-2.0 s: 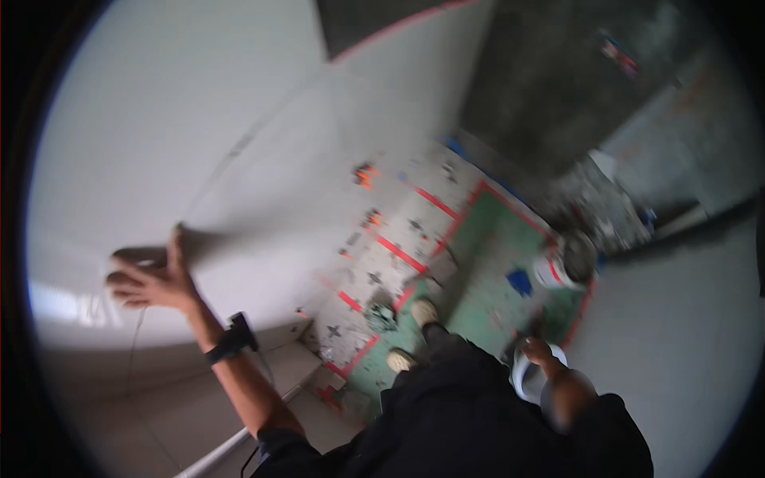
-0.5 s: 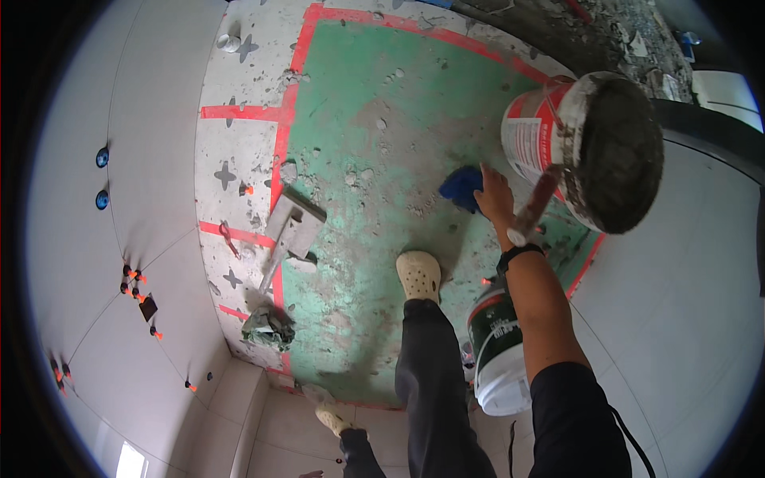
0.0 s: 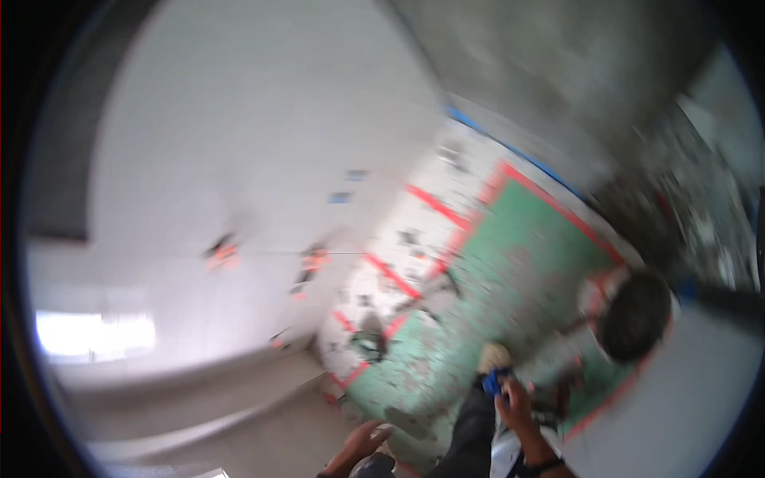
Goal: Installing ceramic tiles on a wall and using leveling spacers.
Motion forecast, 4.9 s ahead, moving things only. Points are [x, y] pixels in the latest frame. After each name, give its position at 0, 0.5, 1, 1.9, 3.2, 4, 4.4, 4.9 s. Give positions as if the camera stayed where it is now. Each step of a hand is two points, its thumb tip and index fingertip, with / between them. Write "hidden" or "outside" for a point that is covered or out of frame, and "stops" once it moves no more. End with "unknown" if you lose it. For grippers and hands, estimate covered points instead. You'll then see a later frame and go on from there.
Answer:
blue cleaning cloth: [493, 384] [352, 444] [243, 451] [149, 277] [150, 306] [157, 362] [186, 414] [207, 423]
left hand: [390, 432]/[385, 424] [332, 437]/[335, 430] outside/[226, 477] [157, 428]/[154, 418] [207, 436]/[208, 429] [213, 446]/[213, 442] [186, 434]/[183, 426] [197, 442]/[199, 441]
right hand: [495, 397]/[499, 386] [365, 459]/[373, 449] [260, 469]/[248, 441] [104, 262]/[115, 269] [106, 299]/[117, 300] [127, 357]/[132, 360] [171, 415]/[168, 408] [201, 416]/[199, 406]

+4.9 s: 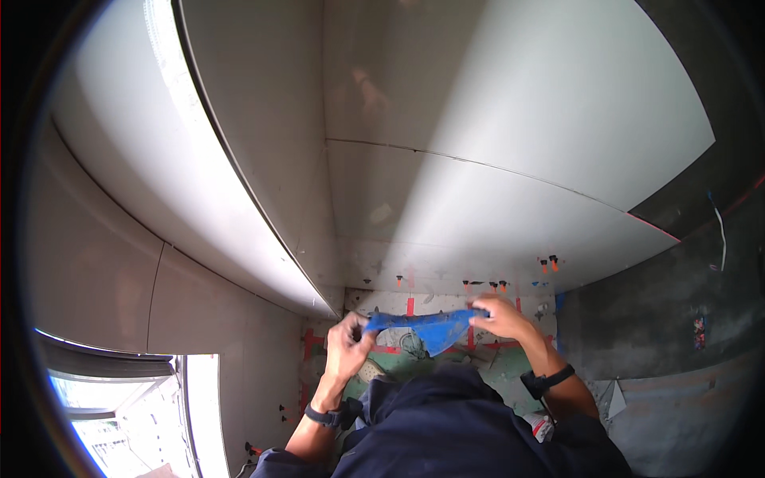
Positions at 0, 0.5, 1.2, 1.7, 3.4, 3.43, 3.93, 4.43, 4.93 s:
blue cleaning cloth: [430, 327] [397, 217] [394, 212] [388, 213] [539, 315] [536, 320] [423, 292] [334, 172] [326, 175]
left hand: [373, 330]/[370, 329] [419, 287]/[404, 291] [417, 283]/[403, 288] [420, 277]/[403, 283] [526, 343]/[520, 331] [523, 343]/[517, 331] [442, 298]/[430, 274] [358, 180]/[336, 174] [345, 184]/[330, 180]
right hand: [473, 327]/[473, 316] [398, 158]/[393, 167] [387, 154]/[383, 158] [386, 160]/[380, 164] [553, 300]/[543, 291] [548, 298]/[539, 290] [447, 290]/[447, 288] [454, 326]/[454, 321] [455, 328]/[455, 324]

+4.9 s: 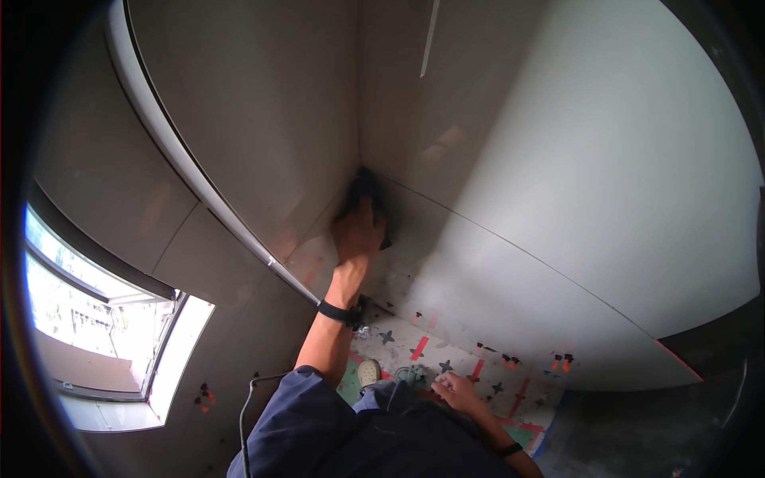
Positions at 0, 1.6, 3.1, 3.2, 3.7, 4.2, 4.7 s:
blue cleaning cloth: [365, 197] [376, 233] [409, 208] [409, 209] [390, 202] [367, 186] [393, 107]
left hand: [378, 213]/[366, 203] [398, 239]/[391, 228] [415, 229]/[411, 221] [414, 229]/[410, 220] [403, 222]/[398, 216] [401, 209]/[392, 196] [436, 132]/[426, 98]
right hand: [435, 386]/[439, 382] [438, 387]/[442, 384] [431, 205]/[435, 205] [431, 205]/[434, 205] [425, 201]/[431, 206] [421, 204]/[424, 206] [421, 203]/[422, 206]

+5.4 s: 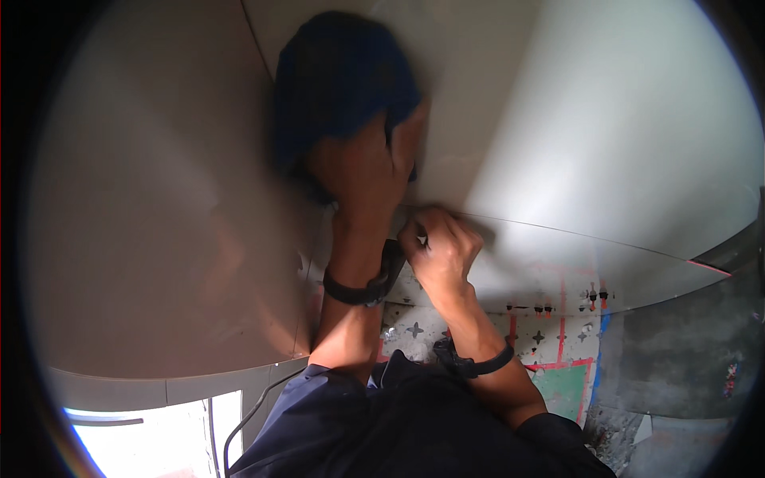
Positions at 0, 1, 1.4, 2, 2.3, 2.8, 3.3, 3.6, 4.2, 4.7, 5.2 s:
blue cleaning cloth: [341, 86] [340, 69] [336, 66] [420, 247] [425, 241] [379, 236] [376, 264] [354, 226] [433, 291] [440, 318] [408, 239]
left hand: [421, 104]/[392, 80] [428, 87]/[384, 63] [434, 76]/[382, 57] [447, 269]/[452, 250] [447, 258]/[456, 237] [396, 238]/[396, 224] [390, 247]/[361, 236] [373, 240]/[354, 223] [449, 302]/[442, 286] [389, 354]/[383, 339] [405, 373]/[402, 361]
right hand: [421, 221]/[421, 223] [472, 223]/[473, 231] [470, 220]/[478, 227] [483, 359]/[490, 355] [498, 370]/[502, 367] [489, 370]/[492, 367] [493, 373]/[496, 369] [491, 376]/[495, 372] [491, 363]/[495, 348] [438, 300]/[436, 272] [389, 257]/[374, 243]

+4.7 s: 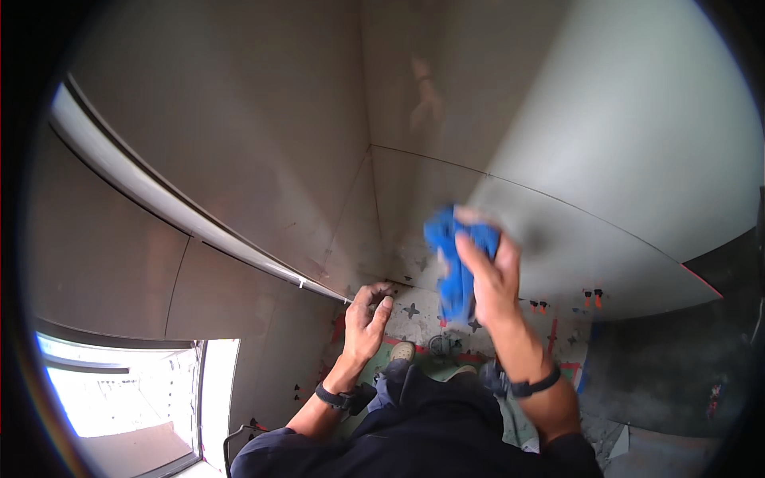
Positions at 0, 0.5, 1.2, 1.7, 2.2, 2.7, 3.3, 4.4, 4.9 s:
blue cleaning cloth: [457, 257] [427, 199] [508, 224] [530, 200] [668, 265] [632, 294] [621, 266] [598, 347] [670, 288]
left hand: [397, 304]/[392, 291] [407, 330]/[406, 318] [422, 344]/[424, 335] [431, 340]/[433, 331] [486, 349]/[490, 342] [555, 358]/[555, 341] [537, 357]/[535, 345] [605, 327]/[601, 326] [552, 320]/[547, 320]
right hand: [458, 238]/[457, 215] [407, 214]/[395, 198] [484, 233]/[488, 210] [518, 214]/[527, 197] [654, 269]/[673, 266] [630, 291]/[644, 280] [640, 243]/[636, 251] [613, 326]/[618, 315] [665, 287]/[675, 274]

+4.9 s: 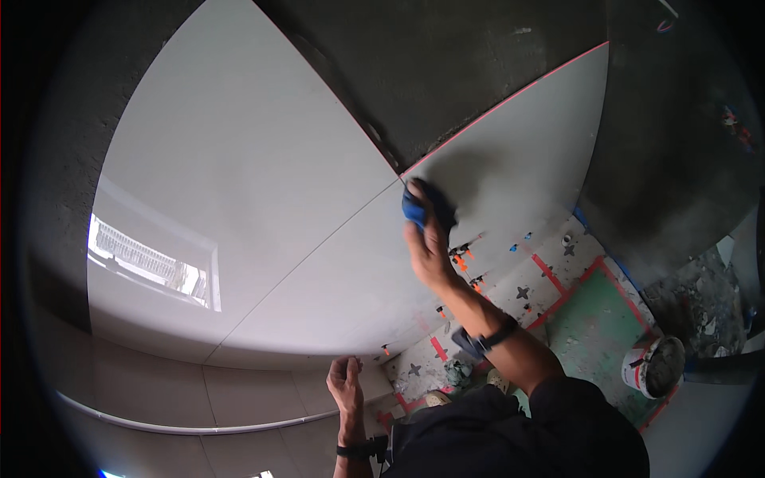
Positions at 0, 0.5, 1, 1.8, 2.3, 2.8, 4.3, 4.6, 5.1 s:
blue cleaning cloth: [426, 206] [410, 225] [375, 198] [176, 186] [119, 220] [113, 223] [340, 322] [422, 358] [471, 374]
left hand: [351, 360]/[356, 360] [363, 376]/[363, 375] [381, 377]/[379, 374] [376, 372]/[376, 369] [384, 395]/[383, 391] [376, 433]/[374, 432] [431, 456]/[432, 455] [428, 446]/[429, 444] [462, 395]/[461, 389]
right hand: [403, 225]/[413, 187] [381, 250]/[393, 213] [355, 233]/[342, 202] [177, 219]/[142, 206] [115, 249]/[87, 239] [98, 246]/[88, 246] [348, 341]/[347, 339] [416, 350]/[419, 340] [495, 347]/[496, 337]

